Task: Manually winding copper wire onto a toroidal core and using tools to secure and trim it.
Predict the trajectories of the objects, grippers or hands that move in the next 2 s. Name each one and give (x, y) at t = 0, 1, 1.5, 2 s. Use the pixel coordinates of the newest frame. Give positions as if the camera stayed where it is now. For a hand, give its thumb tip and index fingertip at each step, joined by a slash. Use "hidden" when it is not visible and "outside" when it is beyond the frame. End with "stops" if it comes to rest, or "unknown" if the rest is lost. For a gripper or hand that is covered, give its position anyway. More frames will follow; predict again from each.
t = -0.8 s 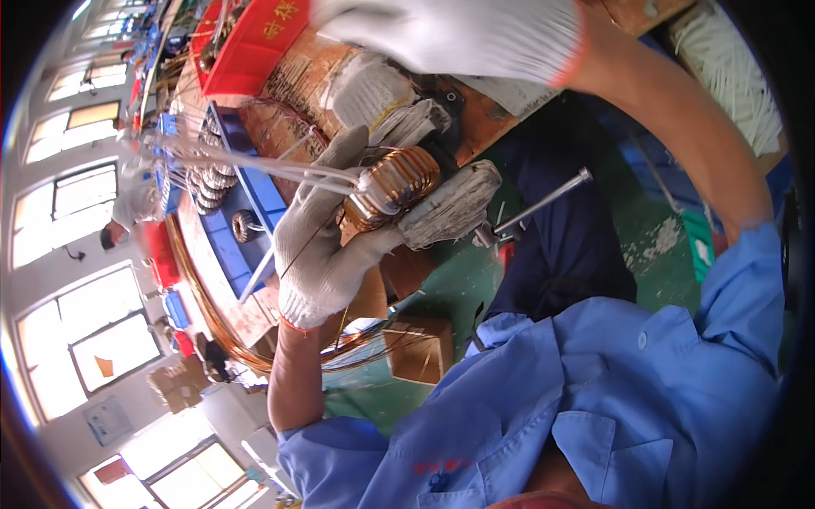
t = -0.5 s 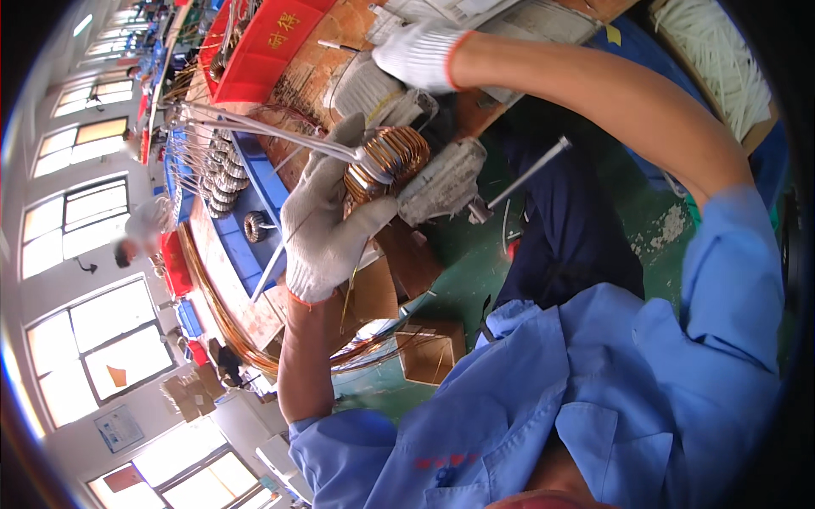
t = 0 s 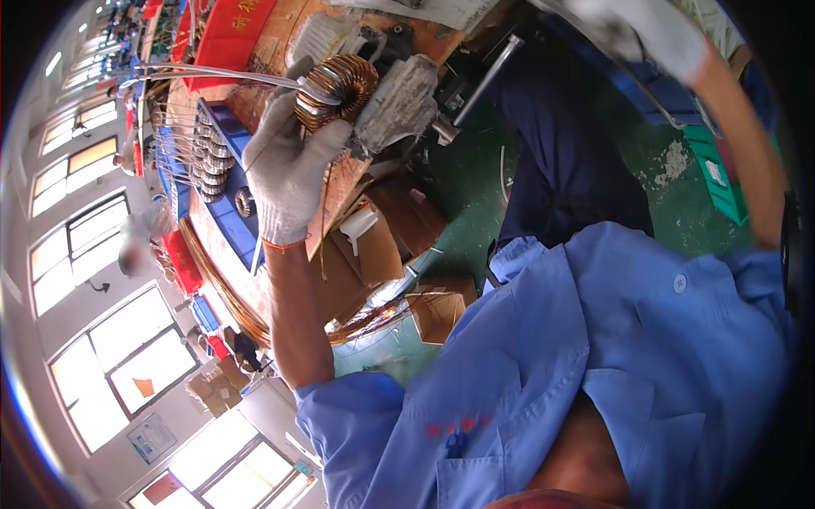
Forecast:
copper-wound toroidal coil with white leads: (336, 93) (352, 129) (338, 104) (338, 102)
long white-tipped tool with gray wrapped handle: (611, 36) (428, 197) (478, 229) (657, 153)
left hand: (344, 128)/(310, 76) (367, 162)/(314, 110) (347, 139)/(305, 89) (344, 137)/(312, 83)
right hand: (570, 27)/(551, 20) (439, 249)/(440, 231) (492, 280)/(486, 264) (647, 176)/(644, 172)

